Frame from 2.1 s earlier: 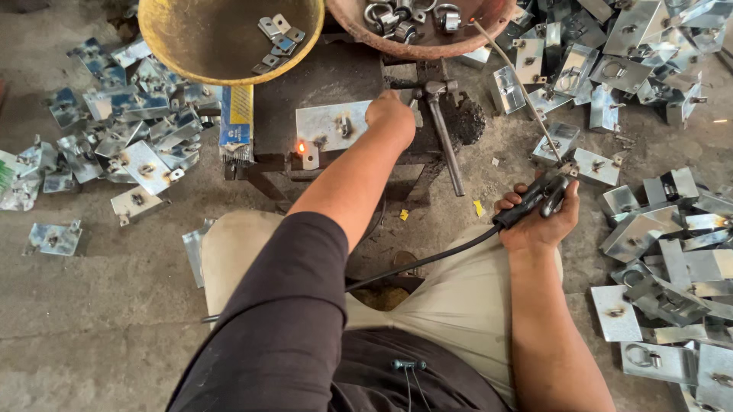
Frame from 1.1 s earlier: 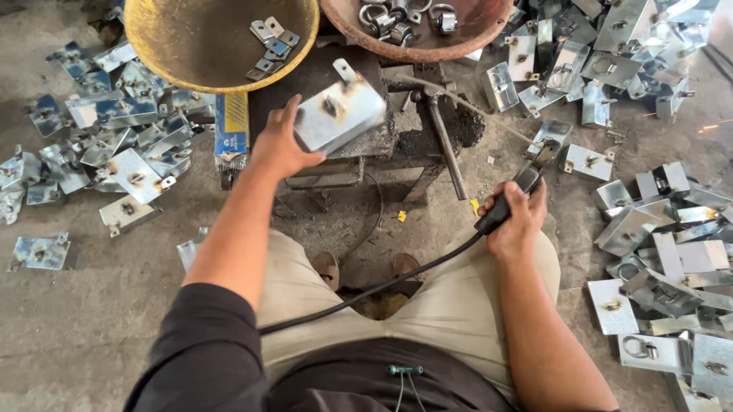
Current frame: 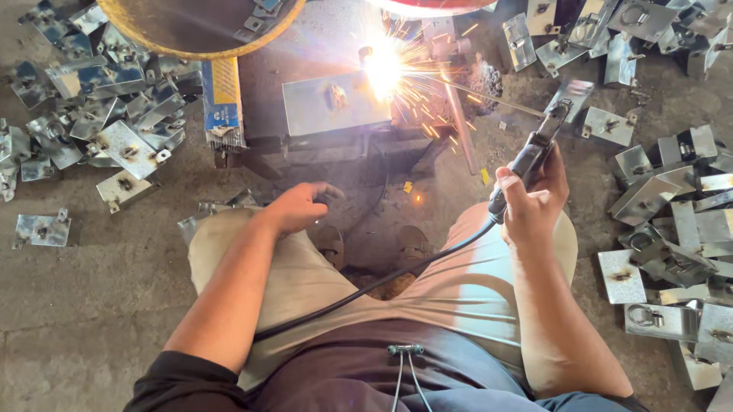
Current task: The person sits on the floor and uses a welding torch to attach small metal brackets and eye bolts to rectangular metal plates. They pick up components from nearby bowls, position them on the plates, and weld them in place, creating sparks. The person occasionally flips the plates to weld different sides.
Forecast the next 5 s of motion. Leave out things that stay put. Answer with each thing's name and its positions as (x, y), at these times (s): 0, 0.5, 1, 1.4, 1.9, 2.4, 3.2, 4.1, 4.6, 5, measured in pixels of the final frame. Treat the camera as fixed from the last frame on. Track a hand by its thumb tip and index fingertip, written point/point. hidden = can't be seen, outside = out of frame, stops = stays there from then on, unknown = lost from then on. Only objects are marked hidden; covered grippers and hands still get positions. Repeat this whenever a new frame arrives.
black welding electrode holder with rod: (528, 160) (529, 161) (529, 161) (525, 159) (532, 170) (460, 208) (463, 201) stops
small metal tab with hole: hidden hidden (329, 197) (335, 199) (296, 136) (300, 129) hidden hidden hidden hidden
left hand: (322, 213)/(341, 198) (329, 212)/(332, 204) (330, 199)/(333, 193) (334, 200)/(333, 192) (294, 140)/(300, 144) (308, 131)/(311, 143) (312, 128)/(313, 142) (313, 129)/(315, 132) stops
right hand: (506, 172)/(530, 142) (502, 172)/(526, 149) (503, 167)/(531, 141) (498, 172)/(523, 142) (508, 183)/(545, 139) (426, 230)/(460, 179) (436, 222)/(461, 176) (442, 217)/(466, 171) (442, 221)/(461, 173) (437, 219)/(460, 173)

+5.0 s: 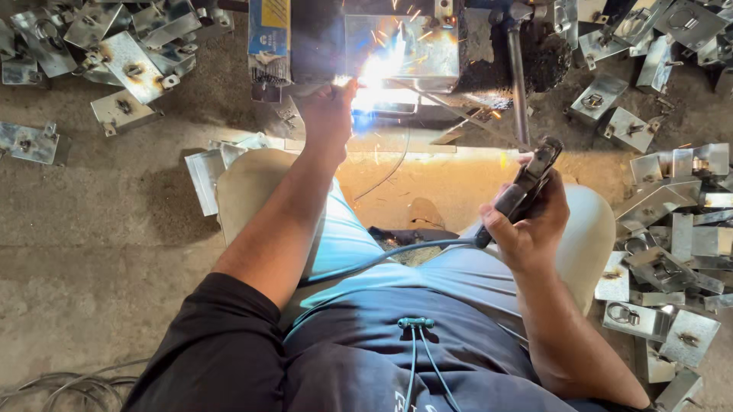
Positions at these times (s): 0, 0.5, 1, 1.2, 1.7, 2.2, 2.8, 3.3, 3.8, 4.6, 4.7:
black welding electrode holder with rod: (522, 189) (454, 218) (313, 228) (308, 216) (299, 205) (304, 203) (295, 207) (305, 205) (306, 204) (541, 183) (537, 180)
left hand: (351, 83)/(353, 92) (367, 85)/(369, 104) (409, 180)/(397, 170) (410, 179)/(398, 169) (410, 178)/(400, 167) (411, 178)/(402, 163) (414, 173)/(405, 157) (410, 175)/(402, 156) (408, 178)/(401, 158) (396, 181)/(389, 162) (394, 181)/(388, 160)
right hand: (487, 206)/(521, 162) (432, 240)/(481, 174) (315, 261)/(305, 200) (309, 249)/(303, 186) (306, 237)/(293, 176) (312, 229)/(301, 174) (303, 237)/(290, 181) (311, 234)/(299, 174) (311, 234)/(302, 173) (497, 186)/(546, 143) (496, 190)/(538, 151)

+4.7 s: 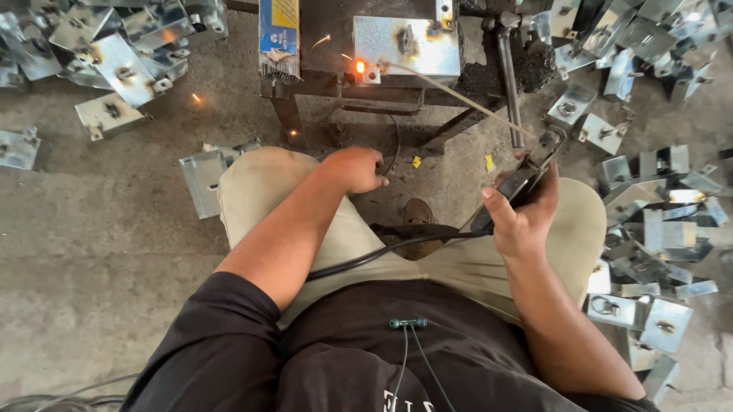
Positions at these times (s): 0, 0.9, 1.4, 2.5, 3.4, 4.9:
black welding electrode holder with rod: (521, 181) (507, 183) (504, 183) (502, 180) (501, 177) (545, 184)
left hand: (384, 185)/(378, 165) (375, 185)/(368, 168) (373, 187)/(367, 168) (372, 188)/(365, 170) (369, 185)/(361, 169) (405, 155)/(402, 147)
right hand: (485, 189)/(521, 156) (477, 194)/(502, 164) (476, 195)/(502, 165) (472, 191)/(499, 162) (471, 188)/(495, 161) (555, 174)/(567, 149)

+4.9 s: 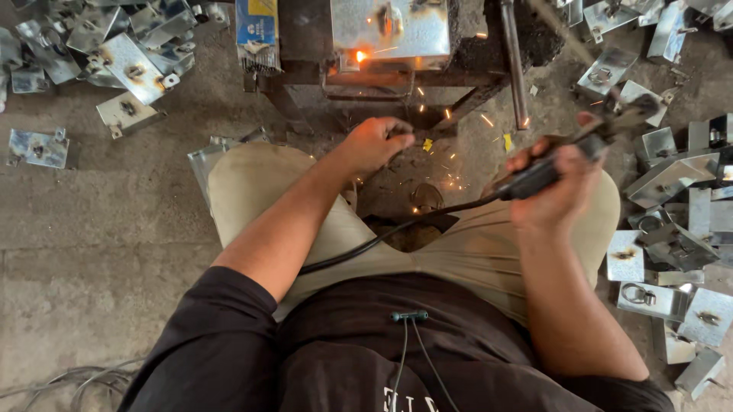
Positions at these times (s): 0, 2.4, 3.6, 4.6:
black welding electrode holder with rod: (555, 164) hidden hidden (631, 260)
rectangular metal plate with welded tabs: (389, 26) (122, 94) (106, 13) (106, 13)
rectangular slotted metal plate: hidden (205, 200) (164, 121) (381, 78)
left hand: (410, 139)/(410, 131) (141, 117)/(143, 122) (126, 139)/(124, 121) (500, 34)/(483, 10)
right hand: (564, 152)/(584, 120) (638, 154)/(632, 172) (535, 95)/(554, 90) (447, 114)/(449, 110)

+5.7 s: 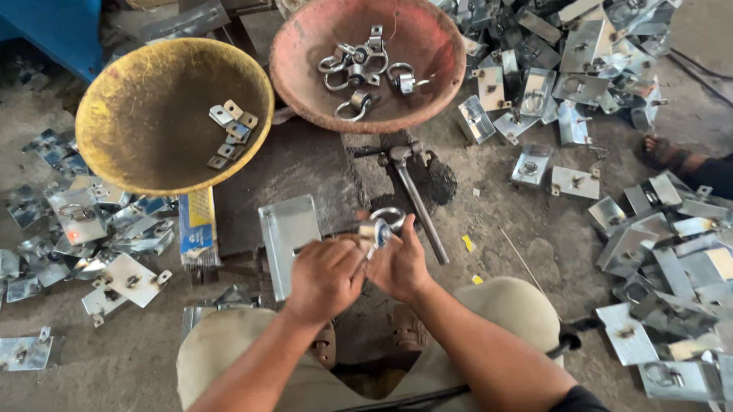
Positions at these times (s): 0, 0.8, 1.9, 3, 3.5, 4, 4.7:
rectangular slotted metal plate: (291, 243) (291, 243) (291, 243) (291, 243) (291, 243) (289, 198) (310, 190)
metal ring with clamp: (380, 227) (360, 262) (284, 230) (293, 224) (297, 228) (301, 211) (307, 188)
metal-handled hammer: (417, 201) (417, 201) (379, 189) outside (364, 244) (414, 203) (387, 199)
left hand: (365, 261)/(363, 250) (343, 231)/(355, 243) (277, 210)/(270, 200) (285, 207)/(277, 192) (283, 206)/(275, 198) (293, 241)/(288, 240) (309, 188)/(305, 183)
right hand: (411, 217)/(359, 222) (350, 308)/(380, 232) (406, 223)/(406, 232) (635, 380)/(581, 317) (412, 271)/(416, 277) (439, 228)/(442, 208) (605, 333)/(624, 334)

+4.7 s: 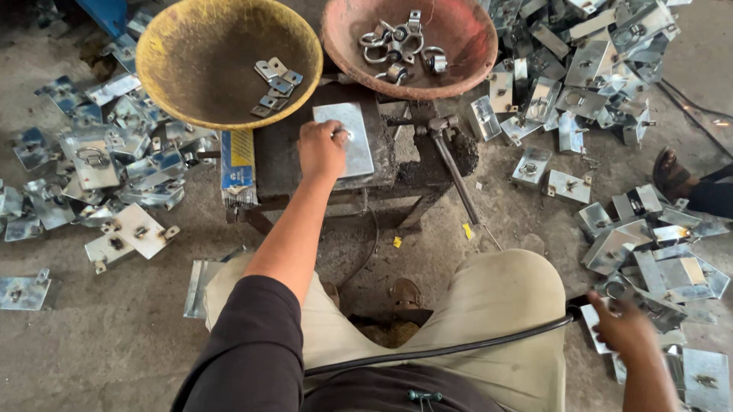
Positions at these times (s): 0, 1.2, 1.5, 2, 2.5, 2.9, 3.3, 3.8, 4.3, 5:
black welding electrode holder with rod: (578, 307) (445, 190) (435, 193) (432, 194) (432, 193) (427, 196) (425, 194) (448, 181) (465, 191) (491, 213)
rectangular slotted metal plate: (345, 140) (327, 133) (327, 133) (327, 133) (327, 133) (327, 133) (327, 133) (327, 133) (326, 139) (342, 156)
metal ring with clamp: (344, 136) (325, 134) (327, 130) (326, 129) hidden hidden hidden (326, 129) (325, 133) (339, 143)
left hand: (345, 137)/(342, 131) (316, 132)/(318, 127) (317, 129)/(319, 124) (317, 126)/(319, 123) (314, 125)/(314, 119) (311, 127)/(311, 122) (307, 131)/(308, 122) (314, 126)/(315, 123) (352, 170)/(299, 154) (301, 195)/(354, 183)
right hand: (591, 293)/(607, 298) (422, 199)/(448, 185) (411, 205)/(437, 181) (408, 208)/(433, 183) (407, 209)/(430, 184) (403, 212)/(427, 185) (401, 212)/(426, 183) (424, 195)/(447, 170) (454, 186)/(470, 168) (489, 199)/(494, 186)

